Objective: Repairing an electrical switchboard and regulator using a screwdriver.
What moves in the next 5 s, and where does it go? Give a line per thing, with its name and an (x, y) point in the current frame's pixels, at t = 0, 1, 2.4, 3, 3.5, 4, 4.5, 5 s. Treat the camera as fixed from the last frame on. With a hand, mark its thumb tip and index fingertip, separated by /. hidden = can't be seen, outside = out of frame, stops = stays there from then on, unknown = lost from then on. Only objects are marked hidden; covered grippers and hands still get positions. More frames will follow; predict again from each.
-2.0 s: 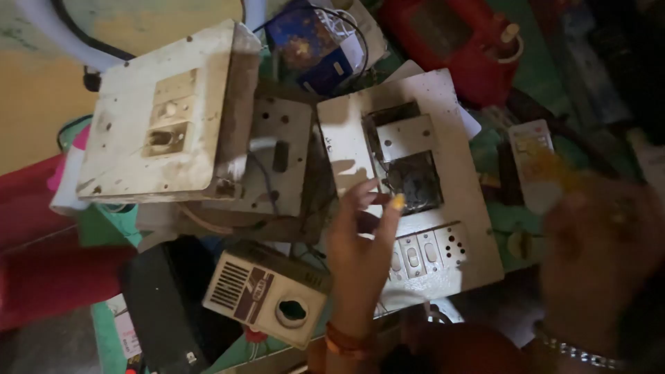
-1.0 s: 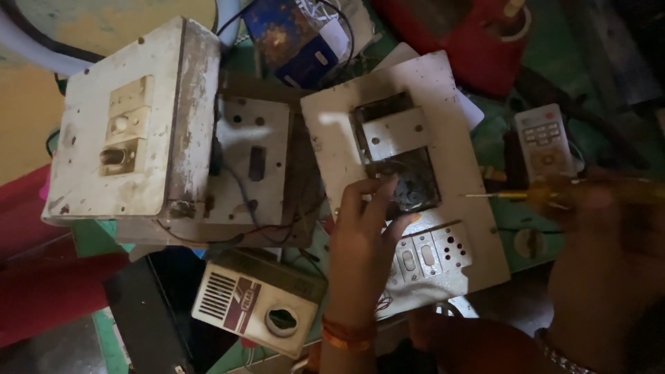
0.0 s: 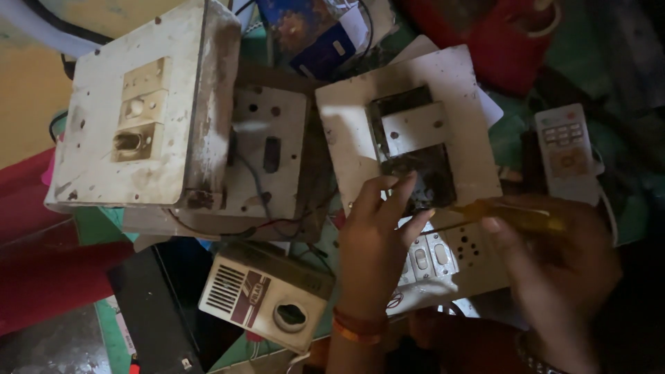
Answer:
yellow-handled screwdriver: (499, 214) (498, 216) (489, 227) (506, 230) (505, 229) (504, 229) (487, 247) (463, 253)
left hand: (428, 214)/(411, 177) (429, 215)/(408, 178) (424, 220)/(407, 185) (423, 215)/(407, 184) (427, 217)/(410, 182) (428, 216)/(411, 183) (411, 220)/(410, 183) (401, 214)/(404, 182)
right hand: (495, 223)/(523, 202) (491, 218)/(521, 199) (474, 224)/(513, 217) (497, 222)/(542, 216) (495, 220)/(537, 214) (493, 219)/(535, 211) (464, 237)/(501, 239) (431, 240)/(468, 246)

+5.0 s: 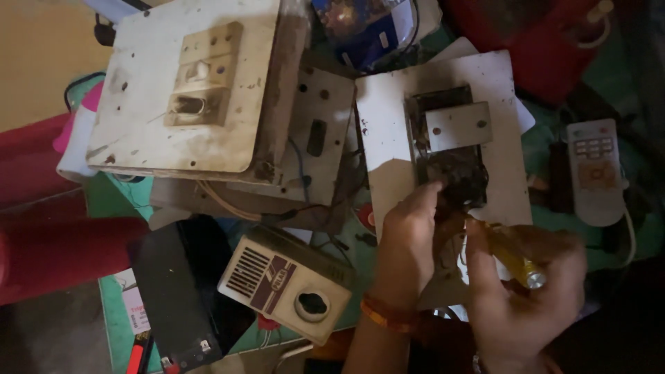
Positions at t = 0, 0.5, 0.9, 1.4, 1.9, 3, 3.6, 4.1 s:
yellow-handled screwdriver: (504, 249) (512, 242) (516, 239) (507, 260) (581, 242) (537, 233) (541, 224) (540, 226)
left hand: (431, 209)/(437, 178) (425, 207)/(437, 180) (442, 221)/(440, 180) (445, 221)/(436, 181) (457, 216)/(443, 175) (450, 219)/(444, 172) (458, 213)/(444, 175) (457, 213)/(443, 173)
right hand: (470, 235)/(510, 242) (483, 232)/(521, 237) (486, 237)/(519, 223) (513, 272)/(498, 234) (545, 237)/(583, 226) (512, 230)/(548, 226) (520, 215)/(557, 204) (520, 215)/(549, 206)

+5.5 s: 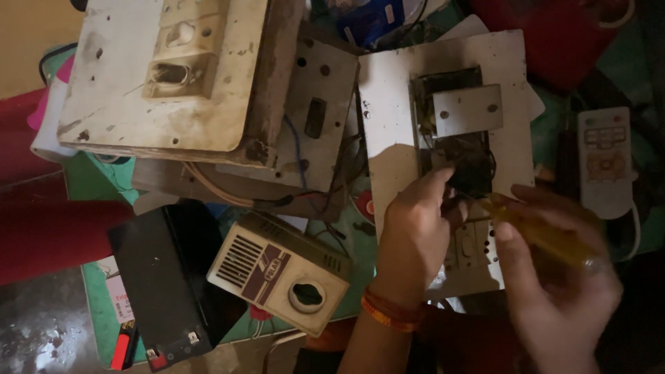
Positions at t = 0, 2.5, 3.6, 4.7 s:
yellow-handled screwdriver: (532, 229) hidden (546, 223) (544, 222)
left hand: (437, 206)/(446, 166) (445, 193)/(444, 175) (451, 194)/(451, 186) (452, 194)/(451, 184)

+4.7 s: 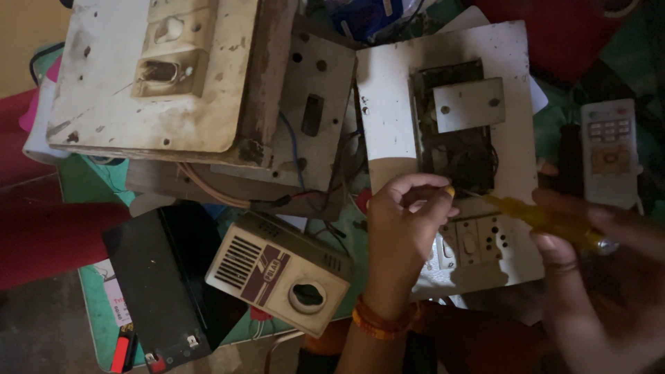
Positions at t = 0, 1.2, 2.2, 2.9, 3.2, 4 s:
right hand: (546, 237)/(598, 203) (550, 242)/(595, 230) (555, 242)/(596, 237) (525, 234)/(555, 229) (550, 246)/(575, 217) (550, 239)/(590, 200)

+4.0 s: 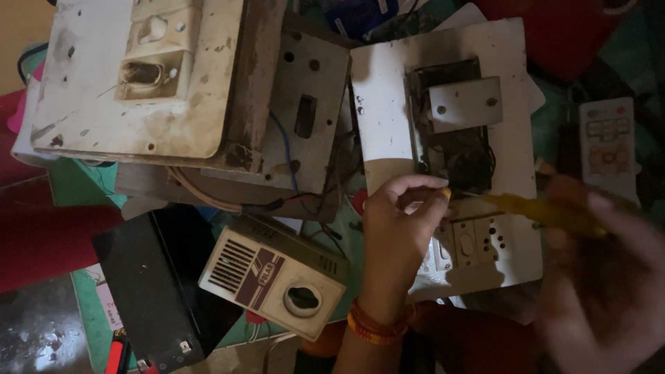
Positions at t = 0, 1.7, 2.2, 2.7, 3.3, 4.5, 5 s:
yellow-handled screwdriver: (542, 212) hidden (519, 250) (500, 222) (497, 221) (558, 234) (555, 264)
left hand: (445, 194)/(443, 182) (461, 191)/(451, 178) (409, 185)/(404, 169) (410, 189)/(415, 175) (417, 186)/(449, 191) (415, 182)/(454, 195) (452, 201)/(453, 191)

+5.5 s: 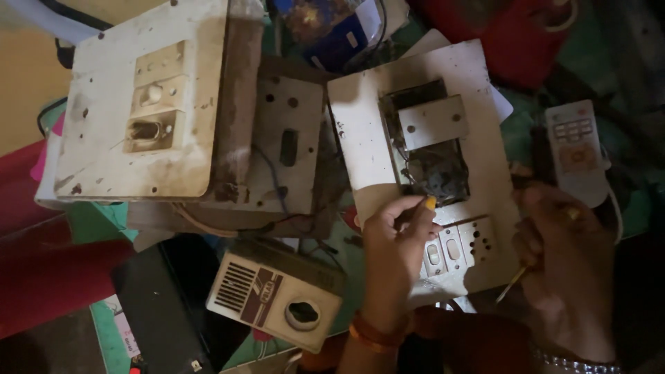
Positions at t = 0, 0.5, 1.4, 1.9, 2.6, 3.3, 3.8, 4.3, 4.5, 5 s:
yellow-handled screwdriver: (532, 262) (534, 258) (545, 285) (517, 267) (502, 272) (511, 272) (516, 274) (515, 262) (532, 234) (505, 222)
left hand: (429, 208)/(430, 200) (428, 209)/(426, 198) (424, 225)/(423, 220) (410, 211)/(411, 210) (415, 212)/(413, 210) (415, 212)/(417, 212) stops
right hand: (535, 197)/(531, 193) (524, 202)/(519, 191) (549, 212)/(538, 194) (530, 252)/(518, 266) (497, 263)/(496, 259) (509, 258)/(502, 249) (508, 265)/(517, 280) (519, 246)/(508, 237) (552, 244)/(544, 232) (530, 209)/(508, 217)

